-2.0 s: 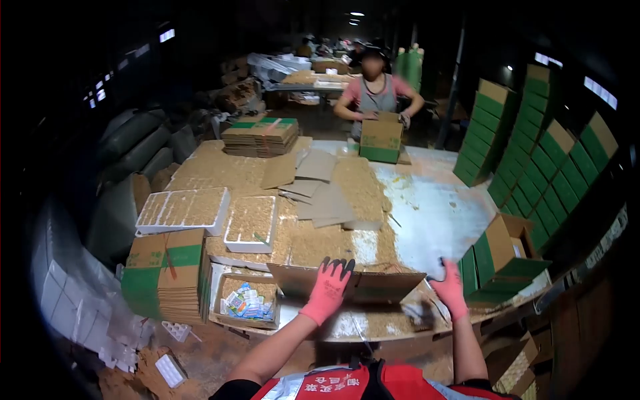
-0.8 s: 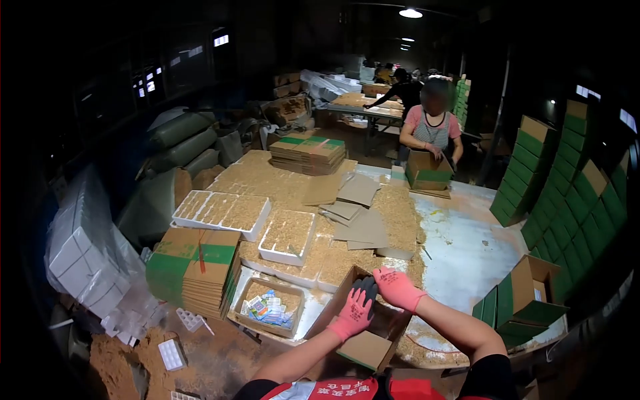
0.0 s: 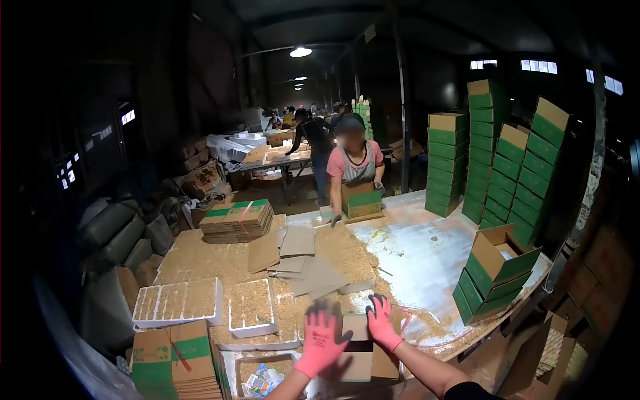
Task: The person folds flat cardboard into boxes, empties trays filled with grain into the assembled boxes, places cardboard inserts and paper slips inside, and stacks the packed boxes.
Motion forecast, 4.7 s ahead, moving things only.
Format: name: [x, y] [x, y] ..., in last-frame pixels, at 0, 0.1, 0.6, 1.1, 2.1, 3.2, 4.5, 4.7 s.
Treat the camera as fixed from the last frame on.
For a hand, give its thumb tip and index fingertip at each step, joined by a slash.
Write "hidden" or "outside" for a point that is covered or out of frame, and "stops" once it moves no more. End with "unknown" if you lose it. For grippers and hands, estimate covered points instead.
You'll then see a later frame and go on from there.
green and brown cardboard box: [350, 346] [369, 350] [350, 354] [351, 347] [364, 360] [361, 353] stops
white foam tray of grain: [251, 306] [251, 306] [251, 306] [251, 306] [251, 306] [311, 304] [360, 355] [360, 355]
left hand: [359, 341]/[347, 324] [362, 347]/[345, 327] [330, 369]/[325, 361] [331, 351]/[335, 343] [312, 379]/[305, 375] [315, 350]/[308, 343] [250, 380]/[245, 377] [246, 378]/[242, 377]
right hand: [369, 311]/[372, 297] [373, 310]/[375, 297] [384, 321]/[386, 308] [362, 303]/[359, 289] [356, 379]/[336, 376] [342, 290]/[338, 291] [335, 279]/[344, 270] [341, 274]/[343, 274]

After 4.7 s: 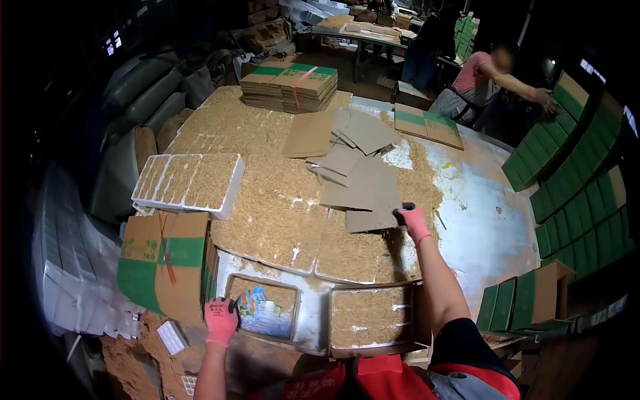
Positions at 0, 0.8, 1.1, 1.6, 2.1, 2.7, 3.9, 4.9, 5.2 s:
green and brown cardboard box: [378, 320] [378, 318] [369, 312] [437, 313] [570, 280] [561, 293] [571, 288] stops
green and brown cardboard box: hidden hidden hidden hidden hidden hidden [138, 268] [376, 350] [448, 345]
stack of flat cartons: [167, 262] [167, 262] [167, 262] [167, 262] [167, 262] [167, 262] [148, 286] [371, 362] [388, 385]
gray cardboard insert: [373, 212] [394, 332] [370, 322] [448, 322] hidden hidden hidden [582, 298] [582, 298]
small printed paper slip: hidden [372, 319] [391, 307] [391, 307] hidden hidden hidden hidden hidden
left hand: [234, 310]/[230, 306] [349, 335]/[353, 322] [338, 324]/[335, 309] [413, 322]/[420, 312] [566, 269]/[568, 279] [539, 291]/[532, 271] [97, 285]/[104, 276] [295, 370]/[284, 357] [335, 373]/[320, 353]
right hand: [400, 210]/[402, 209] [425, 327]/[422, 317] [399, 312]/[406, 296] [498, 310]/[500, 291] [559, 331]/[557, 322] [565, 343]/[569, 343] [177, 303]/[192, 291] [412, 383]/[427, 368] [488, 379]/[490, 368]

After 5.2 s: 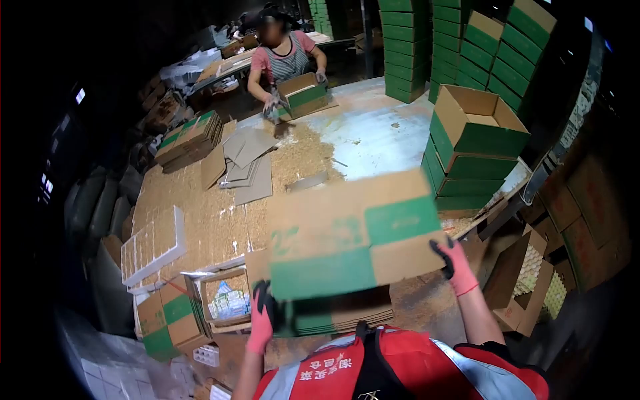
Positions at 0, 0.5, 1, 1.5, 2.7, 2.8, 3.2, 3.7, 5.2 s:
green and brown cardboard box: [355, 235] [405, 156] [361, 201] [352, 171] [312, 244] [301, 247] [303, 238] [292, 247] [295, 251]
green and brown cardboard box: hidden [328, 290] [331, 291] [362, 246] stops
white foam tray of grain: [269, 222] [269, 222] [269, 222] [269, 222] [269, 222] [269, 222] [269, 222] [269, 222] [299, 151]
left hand: [271, 299]/[258, 290] [286, 304]/[255, 295] [276, 272]/[260, 266] [276, 269]/[245, 260] [251, 276]/[254, 256] [271, 265]/[261, 237] [309, 244]/[307, 220] [271, 254]/[258, 229] [259, 266]/[257, 258]
right hand: [433, 247]/[432, 237] [438, 211]/[447, 200] [395, 248]/[394, 240] [407, 222]/[407, 213] [338, 188]/[339, 179] [331, 204]/[333, 199] [318, 204]/[319, 180] [347, 234]/[356, 222] [330, 137]/[327, 136]

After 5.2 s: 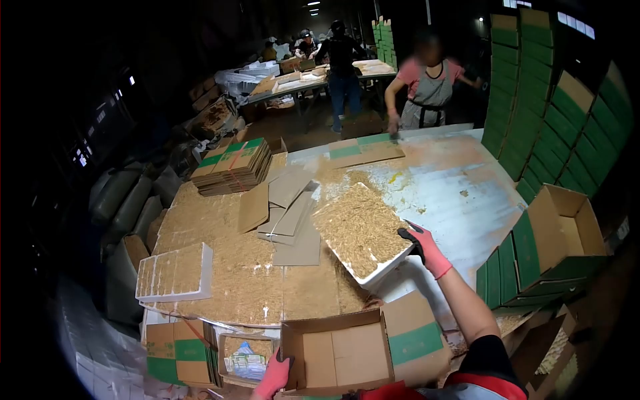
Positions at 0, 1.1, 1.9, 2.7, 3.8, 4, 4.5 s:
green and brown cardboard box: [336, 352] [334, 358] [312, 361] [331, 368] [444, 342] [533, 241] [597, 229]
white foam tray of grain: [362, 232] [336, 359] [307, 366] hidden hidden hidden hidden
gray cardboard insert: [298, 245] [298, 245] [254, 279] [324, 373] [425, 328] [505, 295] [594, 223]
small printed paper slip: hidden hidden [249, 361] [293, 354] hidden hidden [582, 232]
left hand: [291, 357]/[290, 345] [291, 351]/[288, 338] [251, 366]/[238, 357] [286, 368]/[285, 356] [373, 341]/[402, 337] [497, 273]/[507, 260] [576, 230]/[562, 235]
right hand: [406, 231]/[401, 224] [335, 357]/[334, 342] [285, 293]/[275, 283] [377, 364]/[360, 354] [531, 329]/[535, 300] [613, 263]/[613, 258] [585, 275]/[580, 272]

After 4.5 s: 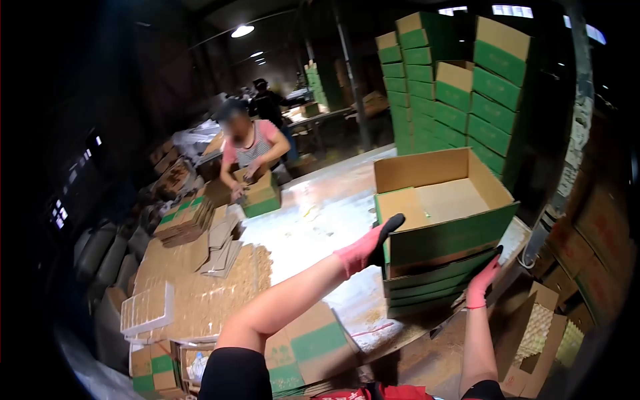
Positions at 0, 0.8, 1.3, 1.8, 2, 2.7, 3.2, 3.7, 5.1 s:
green and brown cardboard box: [442, 205] [419, 205] stops
green and brown cardboard box: [300, 350] [283, 356] [240, 338] [244, 341] [236, 356] [245, 361] [241, 356] [241, 372] [230, 342]
white foam tray of grain: [225, 307] [225, 307] [225, 307] [225, 307] [225, 307] [225, 307] [225, 307] [225, 307] [232, 347]
left hand: [398, 214]/[406, 224] [235, 371]/[233, 371] [220, 341]/[211, 324] [222, 374]/[223, 368] [211, 379]/[206, 371] [226, 364]/[210, 347] [247, 392]/[246, 382] [205, 380]/[203, 371] [204, 333]/[214, 332]
right hand: [495, 254]/[492, 252] [324, 345]/[336, 337] [287, 324]/[284, 306] [228, 309]/[221, 301] [242, 311]/[242, 306] [234, 328]/[233, 311] [213, 375]/[214, 364] [219, 324]/[223, 322] [243, 320]/[243, 315]

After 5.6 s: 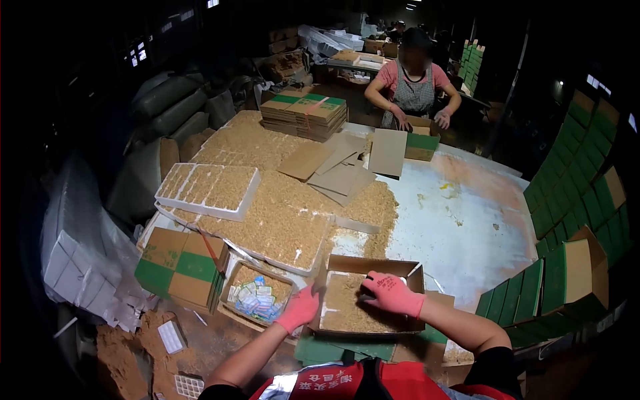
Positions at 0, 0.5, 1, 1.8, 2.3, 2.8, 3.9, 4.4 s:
green and brown cardboard box: [370, 298] [361, 283] [364, 282] [374, 296] [367, 294] [482, 296] [597, 255] [597, 255]
green and brown cardboard box: [385, 345] [385, 345] [385, 345] [385, 345] [385, 345] hidden [413, 334] [393, 296]
gray cardboard insert: [340, 181] [338, 177] [344, 189] [366, 293] [372, 294] hidden hidden hidden
left hand: [320, 296]/[314, 285] [328, 197]/[325, 182] [329, 210]/[334, 207] [342, 314]/[342, 309] [332, 290]/[326, 278] [446, 295]/[449, 281] [347, 294]/[327, 284] [333, 298]/[320, 278]
right hand: [368, 297]/[371, 287] [350, 291]/[351, 279] [399, 297]/[404, 281] [386, 317]/[379, 297] [393, 309]/[395, 299] [550, 314]/[557, 297] [454, 338]/[469, 327] [446, 330]/[451, 317]

